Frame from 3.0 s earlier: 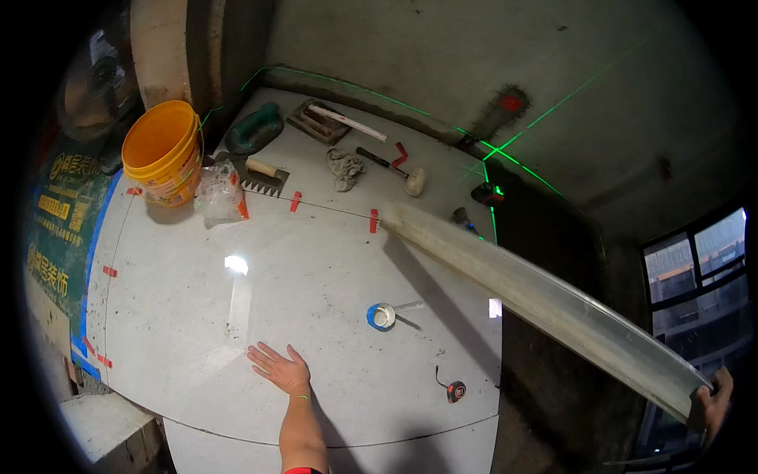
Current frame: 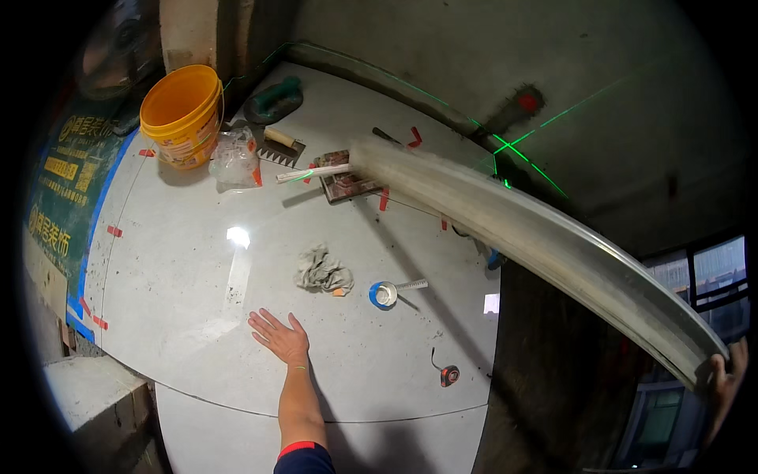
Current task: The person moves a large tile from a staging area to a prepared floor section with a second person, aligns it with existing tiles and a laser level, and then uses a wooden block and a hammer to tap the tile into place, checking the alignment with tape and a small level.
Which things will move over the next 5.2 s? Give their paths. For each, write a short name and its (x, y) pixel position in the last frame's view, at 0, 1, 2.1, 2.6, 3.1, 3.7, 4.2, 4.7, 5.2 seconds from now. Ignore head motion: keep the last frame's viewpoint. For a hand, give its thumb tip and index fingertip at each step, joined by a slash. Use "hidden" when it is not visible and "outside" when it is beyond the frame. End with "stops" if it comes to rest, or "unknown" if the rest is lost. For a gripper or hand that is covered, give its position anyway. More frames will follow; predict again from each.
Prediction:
long aluminium straightedge: (551, 243) (437, 242) (424, 280) stops
red tile beating block with white handle: (349, 177) (349, 177) (359, 390) (395, 463) (382, 441) (392, 464) (399, 464) outside (369, 456)
left hand: (289, 316)/(259, 311) (292, 318)/(263, 310) (289, 320)/(260, 313) (268, 298)/(239, 291) (236, 317)/(223, 301) outside outside outside outside
right hand: (712, 357)/(724, 357) (471, 314)/(474, 319) (398, 422)/(400, 425) outside (393, 468)/outside outside outside outside outside

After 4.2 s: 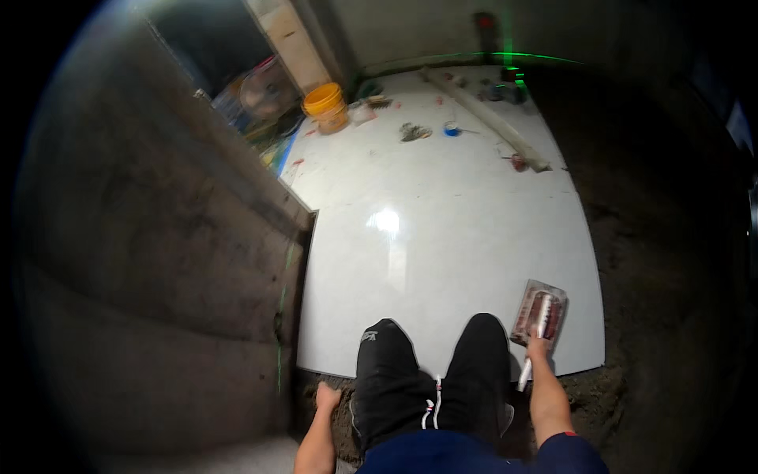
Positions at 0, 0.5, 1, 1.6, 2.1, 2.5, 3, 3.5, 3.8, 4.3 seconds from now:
red tile beating block with white handle: (540, 314) (552, 309) (491, 289) (401, 257) (385, 259) (408, 208) (408, 223) (402, 225) (399, 280) (434, 262)
left hand: (340, 391)/(326, 387) (364, 322)/(340, 317) (349, 312)/(326, 313) (346, 308)/(323, 305) (347, 306)/(323, 303) (343, 308)/(321, 307) (345, 302)/(323, 301) (343, 304)/(322, 302) (343, 304)/(322, 303) (338, 306)/(316, 303)
right hand: (533, 324)/(535, 342) (559, 322)/(554, 341) (490, 304)/(502, 312) (402, 260)/(413, 273) (383, 259)/(394, 273) (407, 242)/(411, 264) (413, 257)/(418, 277) (409, 257)/(416, 279) (397, 289)/(417, 302) (447, 272)/(458, 294)

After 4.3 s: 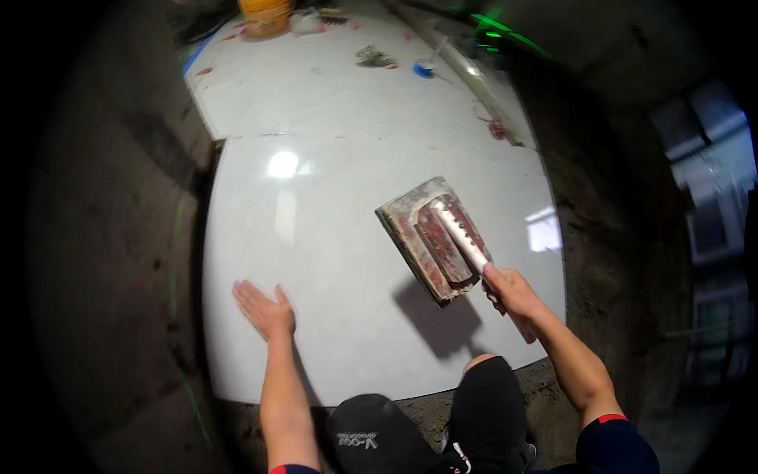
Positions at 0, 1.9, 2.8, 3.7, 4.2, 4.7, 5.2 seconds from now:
red tile beating block with white handle: (435, 239) (541, 267) (519, 221) (465, 221) (364, 206) (319, 192) (311, 230)
left hand: (276, 289)/(242, 283) (435, 235)/(411, 216) (445, 239)/(422, 218) (270, 317)/(241, 327) (278, 314)/(246, 321) (286, 310)/(253, 315) (287, 304)/(253, 309)
right hand: (488, 266)/(491, 293) (569, 297)/(551, 317) (544, 232)/(535, 254) (495, 256)/(494, 272) (406, 237)/(415, 251) (350, 216)/(366, 237) (347, 242)/(370, 258)

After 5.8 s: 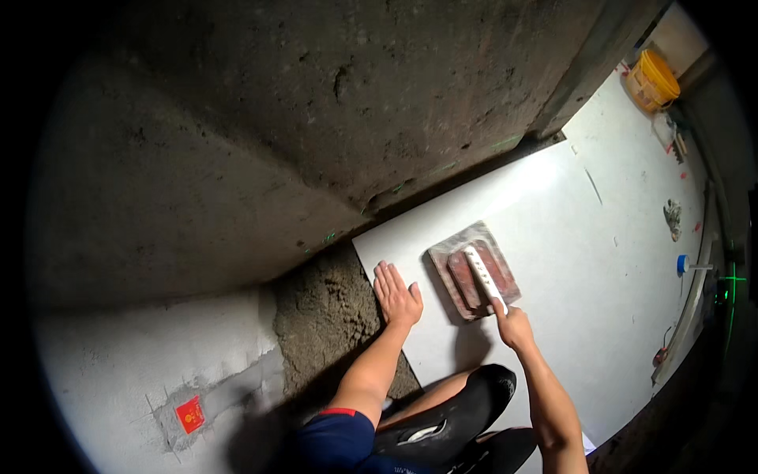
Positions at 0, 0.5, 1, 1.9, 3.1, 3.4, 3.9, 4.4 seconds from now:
red tile beating block with white handle: (474, 271) (467, 265) (541, 289) (563, 228) (572, 294) stops
blue cup gauge with steel ruler: (683, 265) (683, 265) (683, 265) (683, 265) (678, 252) (678, 253) (665, 256) (532, 322)
left hand: (417, 281)/(392, 262) (420, 283)/(395, 262) (407, 286)/(387, 266) (503, 234)/(486, 211) (485, 226)/(474, 204) stops
right hand: (502, 295)/(506, 316) (494, 293)/(501, 315) (556, 323)/(547, 348) (586, 253)/(579, 273) (669, 260)/(672, 258) (668, 257)/(672, 256) (657, 271)/(657, 273) (525, 352)/(508, 321)

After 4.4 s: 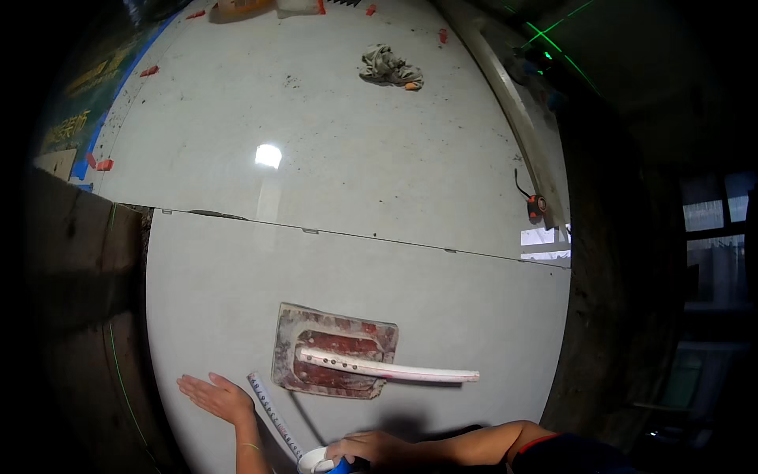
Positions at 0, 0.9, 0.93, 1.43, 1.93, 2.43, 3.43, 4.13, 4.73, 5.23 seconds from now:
red tile beating block with white handle: (335, 353) (335, 353) (335, 353) (335, 353) (335, 353) (335, 353) (335, 353) (345, 345) (393, 379) (443, 371)
blue cup gauge with steel ruler: (322, 463) outside outside outside outside (215, 471) (544, 434) (553, 423) (469, 133) (469, 133)
left hand: (208, 374)/(181, 376) outside outside (222, 469)/outside (224, 470)/outside (222, 461)/(210, 459) (413, 431)/(412, 410) (379, 369)/(390, 348) (439, 416)/(438, 398) (369, 395)/(339, 397)
right hand: outside/(316, 451) outside outside (460, 444)/(461, 435) (440, 451)/(441, 442) (438, 471)/(437, 452) (517, 434)/(521, 439) (523, 427)/(527, 428) (481, 363)/(479, 348) (480, 422)/(474, 419)

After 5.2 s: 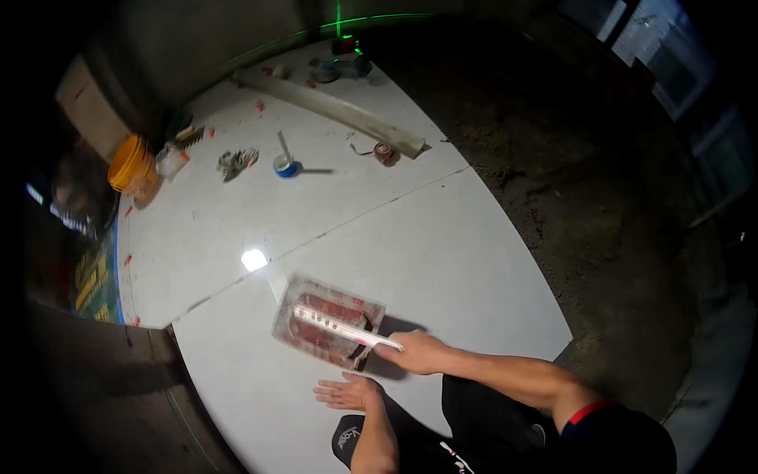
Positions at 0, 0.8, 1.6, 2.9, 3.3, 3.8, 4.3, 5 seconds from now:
red tile beating block with white handle: (329, 322) (455, 276) (505, 283) (457, 258) (489, 270) (461, 264) (479, 294) (408, 271)
left hand: (344, 374)/(319, 383) (345, 370)/(320, 376) (332, 363)/(309, 367) (338, 348)/(310, 345) (351, 346)/(322, 342) (346, 347)/(316, 344) (349, 342)/(318, 338) (334, 349)/(304, 343)
right hand: (385, 352)/(400, 353) (485, 337)/(484, 355) (547, 333)/(537, 361) (491, 281)/(487, 301) (508, 283)/(506, 296) (483, 273)/(482, 291) (506, 311)/(507, 323) (421, 283)/(430, 299)

